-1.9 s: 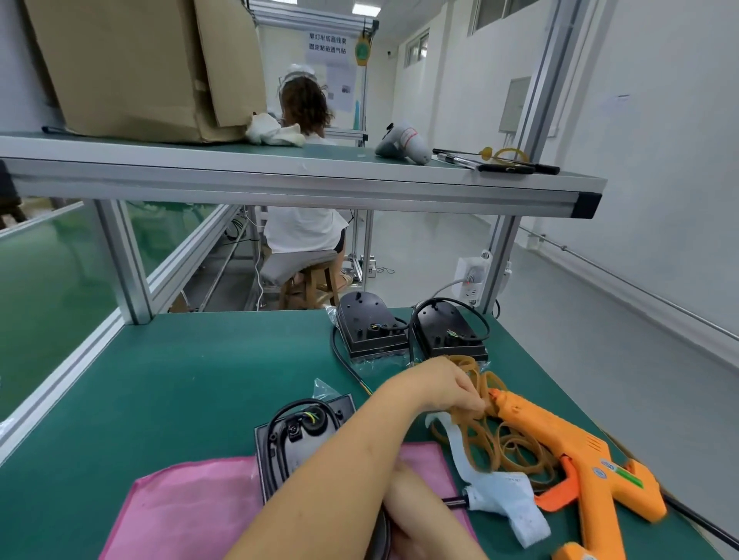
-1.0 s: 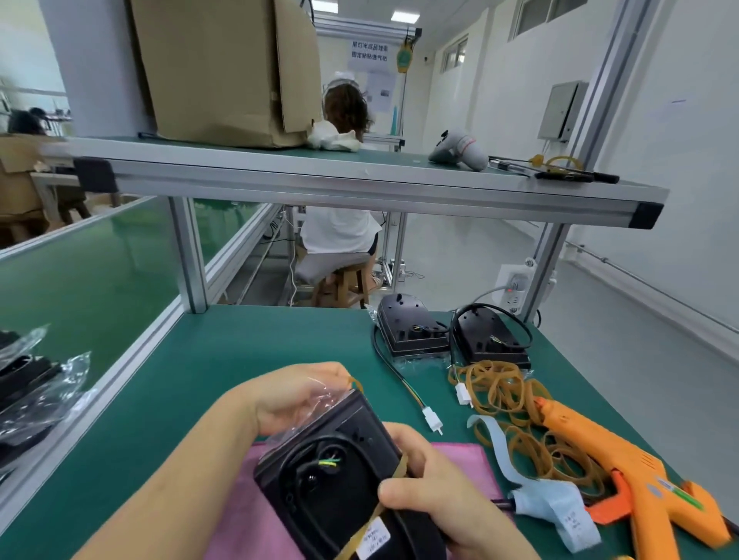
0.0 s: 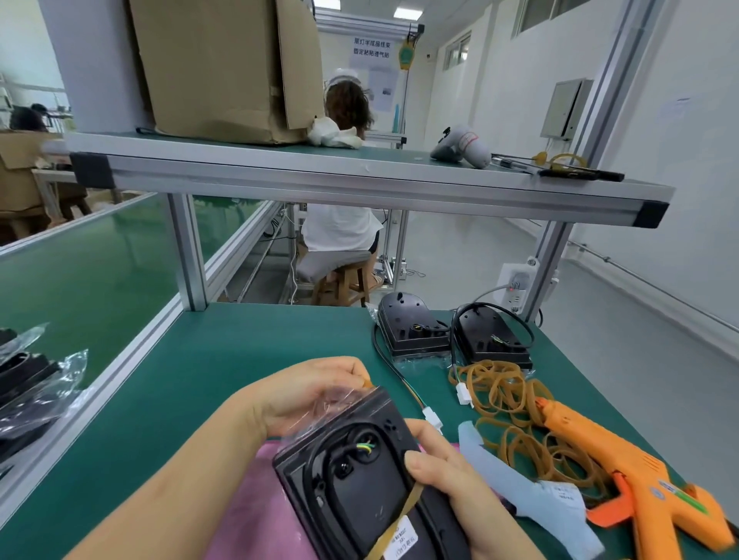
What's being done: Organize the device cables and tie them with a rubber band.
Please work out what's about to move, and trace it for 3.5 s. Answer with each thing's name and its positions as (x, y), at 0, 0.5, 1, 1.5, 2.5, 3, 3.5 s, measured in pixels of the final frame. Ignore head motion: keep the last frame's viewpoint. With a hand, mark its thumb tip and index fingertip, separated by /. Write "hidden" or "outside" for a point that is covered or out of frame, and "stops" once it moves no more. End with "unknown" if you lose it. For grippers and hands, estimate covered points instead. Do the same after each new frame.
black device with cable: (374, 494) (387, 493) (387, 481) (396, 488) (405, 469) (373, 467) (373, 482)
tan rubber band: (368, 386) (401, 405) (367, 392) (387, 396) (399, 412) (384, 409) (388, 425)
left hand: (367, 395)/(360, 392) (387, 396)/(392, 405) (298, 425)/(309, 403) (368, 395)/(373, 376) (346, 430)/(350, 430) (348, 427)/(353, 408) (362, 438)/(361, 414)
right hand: (398, 472)/(377, 438) (399, 468)/(396, 440) (413, 448)/(403, 428) (412, 451)/(402, 431) (433, 434)/(431, 405) (387, 433)/(410, 399) (389, 461)/(416, 425)

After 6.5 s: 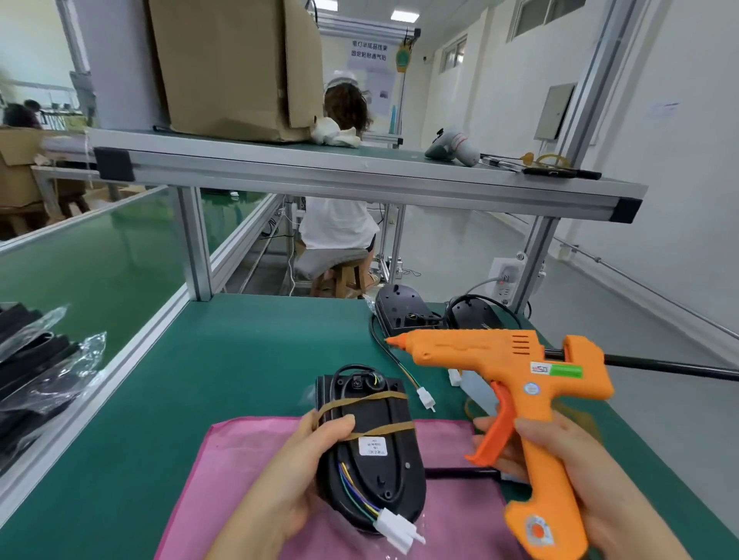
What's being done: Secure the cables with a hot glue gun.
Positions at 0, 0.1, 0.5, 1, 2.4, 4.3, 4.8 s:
black device with cable: (369, 450) (365, 446) (356, 441) (361, 443) (358, 443) (340, 446) (336, 451)
tan rubber band: (364, 398) (358, 395) (348, 392) (351, 394) (349, 394) (330, 394) (325, 399)
orange hot glue gun: hidden (506, 368) (494, 384) (489, 387) (488, 387) hidden hidden
left hand: (356, 428)/(355, 411) (351, 425)/(350, 410) (342, 418)/(342, 407) (347, 418)/(348, 408) (346, 424)/(348, 412) (323, 429)/(332, 418) (316, 436)/(327, 423)

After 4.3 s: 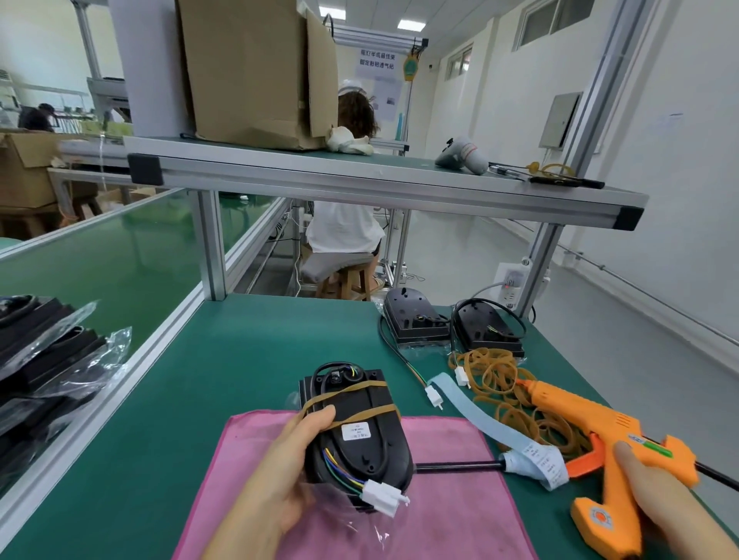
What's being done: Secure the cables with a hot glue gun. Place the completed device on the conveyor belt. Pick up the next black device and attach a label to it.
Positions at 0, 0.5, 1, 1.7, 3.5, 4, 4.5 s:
black device with cable: (354, 436) (351, 441) (348, 436) (330, 458) outside outside (73, 312)
tan rubber band: (345, 388) (341, 392) (337, 390) (363, 431) outside outside hidden
orange hot glue gun: hidden hidden (601, 434) (587, 419) stops
left hand: (340, 419)/(346, 411) (334, 426)/(342, 415) (332, 421)/(339, 411) (322, 432)/(335, 422) unknown

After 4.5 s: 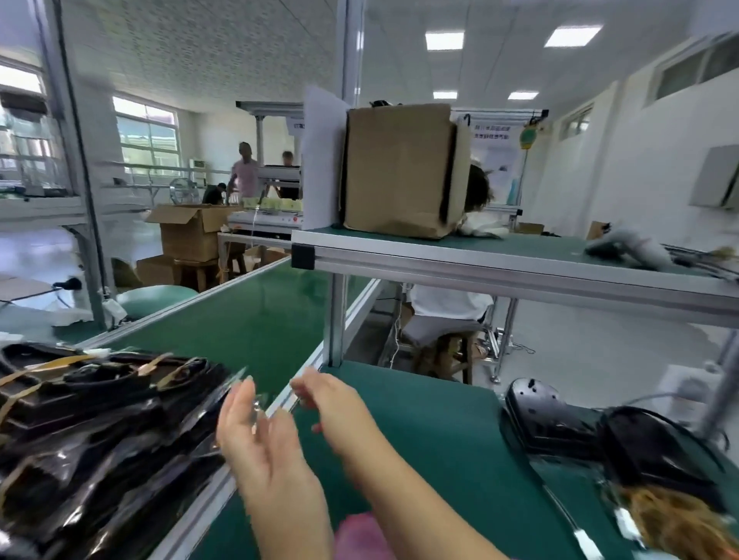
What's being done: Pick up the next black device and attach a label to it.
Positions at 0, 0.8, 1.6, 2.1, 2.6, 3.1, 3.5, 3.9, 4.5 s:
black device with cable: (548, 419) (538, 419) (525, 414) (510, 410) outside outside outside outside outside
left hand: (282, 405)/(254, 377) (505, 510)/(512, 496) (505, 504)/(512, 489) (444, 422)/(443, 417) outside (477, 504)/(474, 481) (452, 533)/(431, 480) outside/(544, 546) outside
right hand: (303, 373)/(284, 391) (585, 441)/(575, 420) (533, 421)/(546, 410) (532, 435)/(548, 417) outside outside outside outside outside

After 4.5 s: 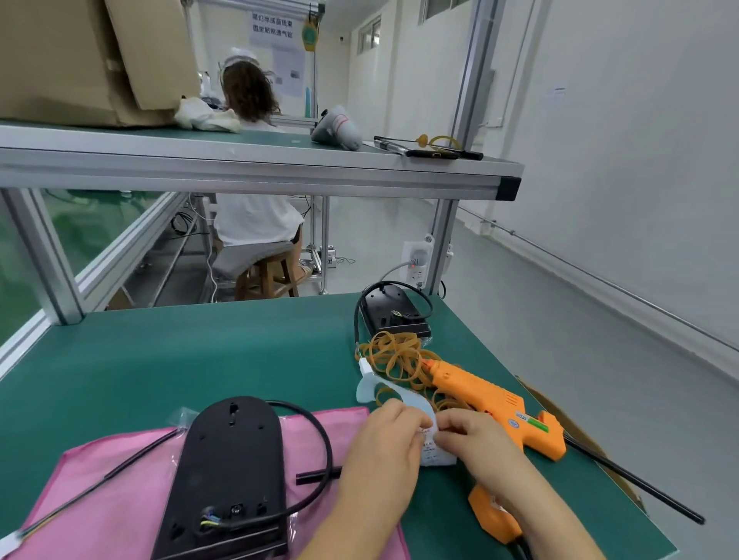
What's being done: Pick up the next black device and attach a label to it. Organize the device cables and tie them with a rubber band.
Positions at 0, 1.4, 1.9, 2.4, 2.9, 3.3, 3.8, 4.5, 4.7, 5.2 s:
black device with cable: (229, 483) (229, 483) (229, 483) (229, 483) (229, 483) (229, 483) (229, 483) (229, 483) (224, 488) (227, 457)
label roll on a black rod: (434, 445) (418, 458) stops
small white label: hidden (366, 413) (275, 449) (227, 436) (232, 446) (234, 446) (235, 448) (232, 449) (231, 448) (242, 422)
left hand: (421, 423)/(429, 417) (345, 397)/(340, 424) (247, 430)/(257, 427) (221, 428)/(208, 443) (225, 429)/(207, 451) (224, 426)/(216, 442) (229, 428)/(209, 434) (191, 459)/(155, 506) (208, 462)/(192, 495) (209, 458)/(195, 439)
right hand: (434, 438)/(426, 449) (374, 423)/(375, 441) (279, 450)/(287, 466) (230, 433)/(237, 442) (239, 437)/(247, 446) (242, 432)/(252, 444) (238, 439)/(252, 422) (294, 455)/(325, 477) (280, 493)/(300, 528) (289, 478)/(287, 462)

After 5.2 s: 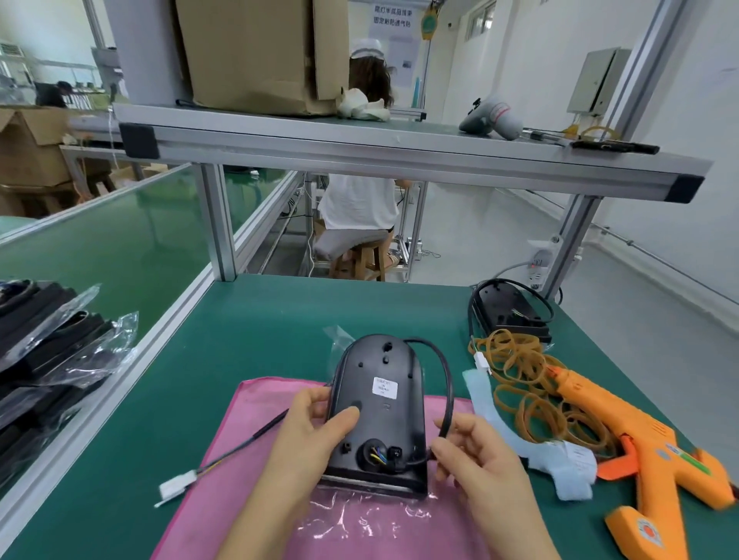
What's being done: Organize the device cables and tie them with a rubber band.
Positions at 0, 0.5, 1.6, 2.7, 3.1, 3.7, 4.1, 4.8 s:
black device with cable: (379, 416) (374, 392) (392, 416) (392, 399) (387, 398) (379, 403) (377, 391) (358, 368)
small white label: (385, 388) (377, 367) (392, 387) (396, 367) (392, 368) (381, 373) (378, 361) (356, 338)
left hand: (356, 413)/(343, 395) (346, 406)/(333, 380) (380, 299)/(374, 303) (380, 356)/(388, 360) (381, 366)/(386, 370) (367, 385)/(370, 387) (364, 374)/(369, 379) (342, 352)/(345, 355)
right hand: (429, 449)/(429, 434) (402, 401)/(396, 377) (411, 418)/(391, 404) (418, 387)/(392, 383) (414, 392)/(390, 388) (402, 392)/(394, 406) (419, 382)/(427, 338) (440, 415)/(421, 406)

